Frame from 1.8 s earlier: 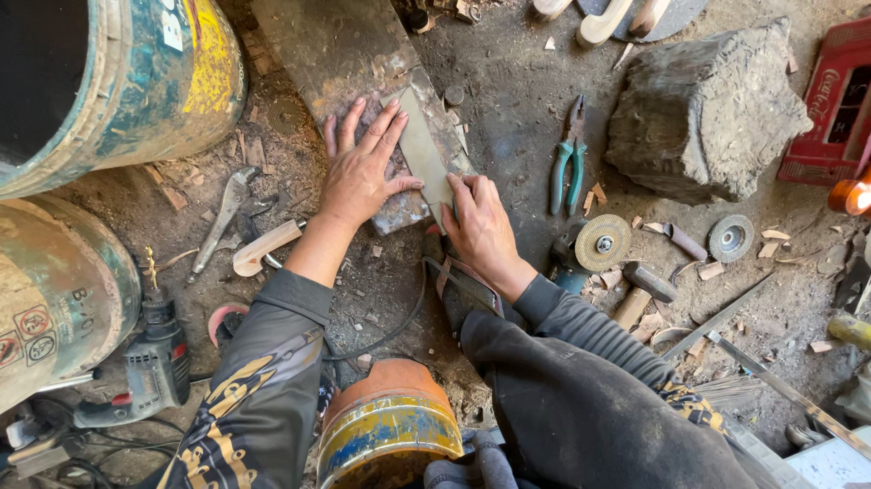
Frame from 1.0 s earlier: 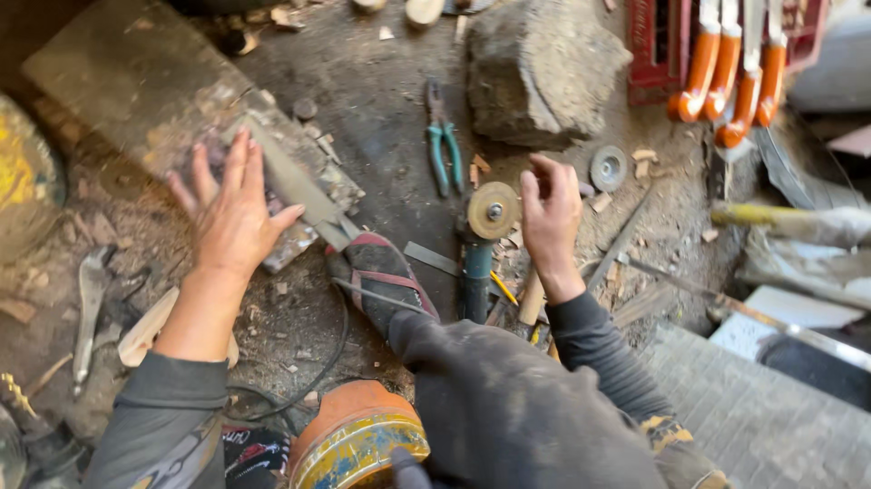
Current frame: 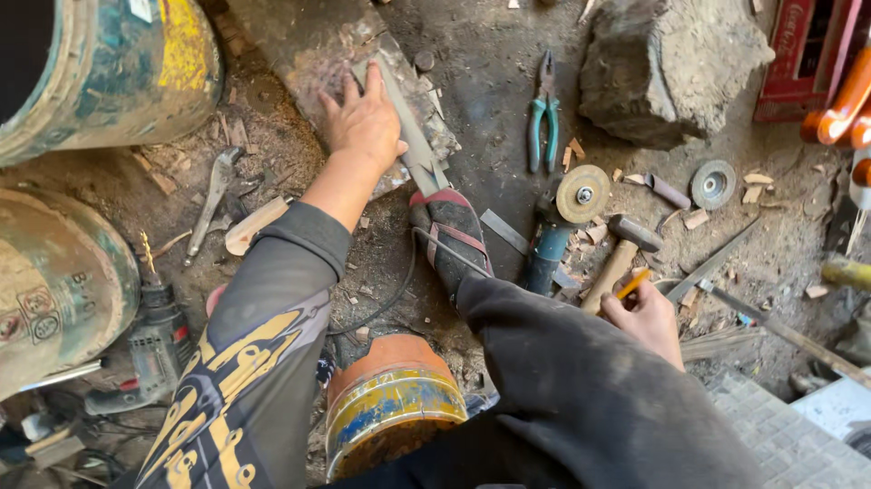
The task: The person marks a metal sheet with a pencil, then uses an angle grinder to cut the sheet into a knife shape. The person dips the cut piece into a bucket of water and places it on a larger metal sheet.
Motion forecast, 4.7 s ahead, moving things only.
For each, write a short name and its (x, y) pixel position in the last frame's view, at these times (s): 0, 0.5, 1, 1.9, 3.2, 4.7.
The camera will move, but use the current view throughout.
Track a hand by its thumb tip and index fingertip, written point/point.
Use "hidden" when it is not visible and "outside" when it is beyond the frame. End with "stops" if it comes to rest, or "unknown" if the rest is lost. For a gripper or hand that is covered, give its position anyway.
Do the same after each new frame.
yellow pencil: (631, 285) (466, 188) (449, 187) (438, 184) (443, 213) (437, 233)
knife blade template: (414, 143) (417, 149) (422, 154) (428, 162) (431, 163) (433, 176)
left hand: (406, 154)/(376, 81) (403, 154)/(385, 123) (395, 134)/(395, 118) (395, 130)/(397, 107) (397, 130)/(393, 110) (400, 126)/(394, 98)
right hand: (602, 294)/(613, 296) (453, 182)/(460, 174) (442, 182)/(449, 175) (438, 180)/(446, 173) (443, 206)/(456, 204) (446, 226)/(456, 226)

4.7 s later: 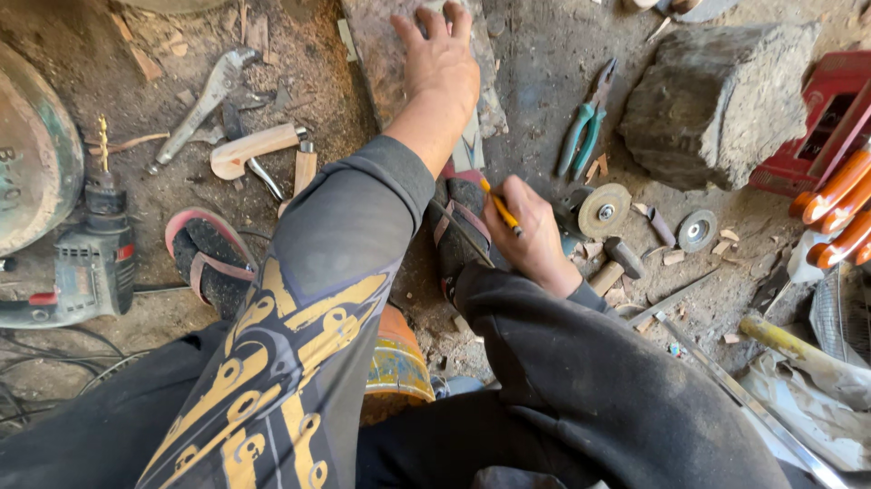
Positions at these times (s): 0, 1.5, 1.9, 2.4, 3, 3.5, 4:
yellow pencil: (501, 208) (630, 276) (713, 255) outside outside outside outside
knife blade template: (467, 144) (488, 125) (489, 130) (448, 33) stops
left hand: (451, 79)/(451, 46) (453, 105)/(452, 84) (468, 94)/(462, 84) (448, 92)/(462, 35) (449, 93)/(464, 30) (461, 92)/(467, 35) (480, 83)/(466, 38)
right hand: (488, 201)/(500, 204) (616, 265)/(612, 277) (693, 237)/(686, 243) outside (433, 2)/outside outside outside

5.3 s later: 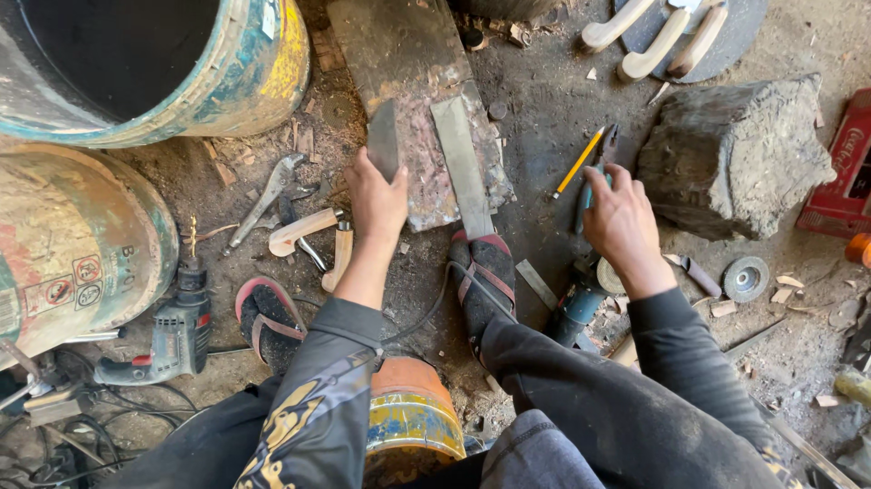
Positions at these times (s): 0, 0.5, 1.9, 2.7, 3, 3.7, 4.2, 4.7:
rectangular metal strip: (461, 166) (461, 166) (479, 182) (473, 176) (473, 179) (480, 183) stops
knife blade template: (384, 141) (320, 162) (313, 171) stops
angle grinder: (585, 296) (585, 296) (608, 302) (598, 287) (603, 281) (594, 272) (591, 271) (586, 269)
left hand: (403, 172)/(362, 154) (347, 181)/(296, 153) (476, 205)/(461, 166) (467, 196)/(447, 171) (475, 208)/(450, 168) (480, 204)/(479, 160) stops
right hand: (595, 204)/(589, 166) (635, 319)/(657, 313) (594, 317)/(585, 292) (648, 297)/(584, 288) (652, 292)/(589, 283) (639, 265)/(584, 268) (626, 262)/(586, 265) (616, 271)/(582, 266)

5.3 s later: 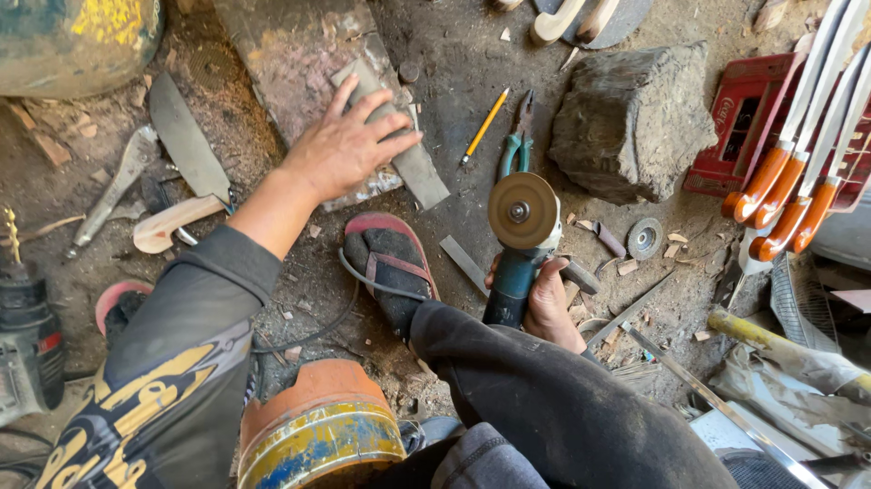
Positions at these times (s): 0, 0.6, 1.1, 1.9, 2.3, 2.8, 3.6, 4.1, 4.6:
angle grinder: (521, 247) (519, 248) (511, 246) (491, 234) (491, 234) (494, 224) (491, 209) stops
left hand: (366, 145)/(418, 139) (397, 165)/(382, 102) (401, 159)/(386, 103) (368, 133)/(367, 87) stops
right hand: (565, 261)/(507, 247) (566, 257)/(507, 254) (548, 241)/(511, 250) (504, 227)/(498, 236) (505, 227)/(497, 233) (507, 222)/(500, 230) (504, 208)/(503, 217) (501, 207)/(502, 216) (500, 207)/(500, 210)

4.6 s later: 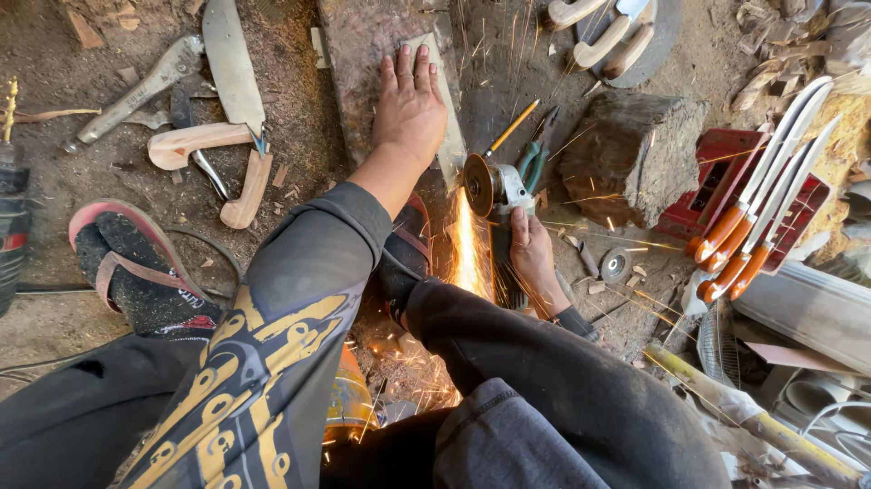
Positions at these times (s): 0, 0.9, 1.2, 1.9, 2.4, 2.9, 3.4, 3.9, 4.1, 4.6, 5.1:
rectangular metal strip: (446, 114) (448, 114) (448, 113) (450, 116) (451, 115) (451, 116) (450, 116) (452, 114) (453, 118) (444, 111) (443, 139)
angle grinder: (504, 209) (505, 212) (507, 208) (504, 208) (503, 206) (503, 204) (502, 208) (503, 207) (511, 220) (535, 232) (543, 228)
left hand: (420, 97)/(430, 60) (423, 97)/(434, 58) (420, 99)/(434, 60) (426, 100)/(433, 61) (427, 101)/(434, 61) (430, 100)/(434, 61) (423, 100)/(434, 62) (430, 100)/(438, 60) (437, 106)/(441, 54) (436, 119)/(463, 114) (427, 121)/(448, 128)
right hand: (519, 210)/(511, 215) (523, 212)/(510, 218) (525, 206)/(511, 215) (522, 208)/(514, 217) (520, 206)/(512, 211) (520, 206)/(512, 211) (516, 207)/(509, 217) (519, 206)/(510, 214) (532, 210)/(513, 217) (565, 231)/(531, 238) (575, 230)/(538, 229)

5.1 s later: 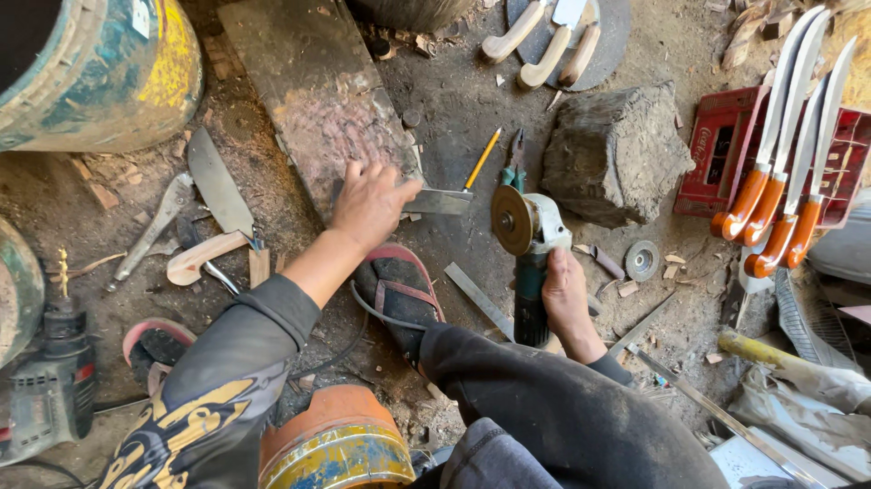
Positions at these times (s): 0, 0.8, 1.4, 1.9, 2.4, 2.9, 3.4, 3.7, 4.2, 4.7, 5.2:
rectangular metal strip: (415, 200) (423, 179) (422, 177) (425, 178) (413, 174) (406, 201) (400, 198) stops
angle grinder: (531, 253) (499, 251) (497, 250) (497, 253) (530, 252) (505, 252) (487, 247) (484, 244) stops
left hand: (396, 189)/(418, 188) (440, 176)/(393, 94) (438, 175)/(396, 98) (437, 174)/(396, 97) (409, 201)/(432, 176) (405, 209)/(411, 186) (402, 202)/(405, 180) stops
right hand: (558, 250)/(530, 254) (517, 241)/(505, 252) (510, 244)/(505, 253) (509, 246)/(504, 255) (561, 250)/(530, 254) (532, 243)/(508, 245) (506, 238)/(492, 239) (501, 236)/(490, 236) (502, 232)/(494, 230) stops

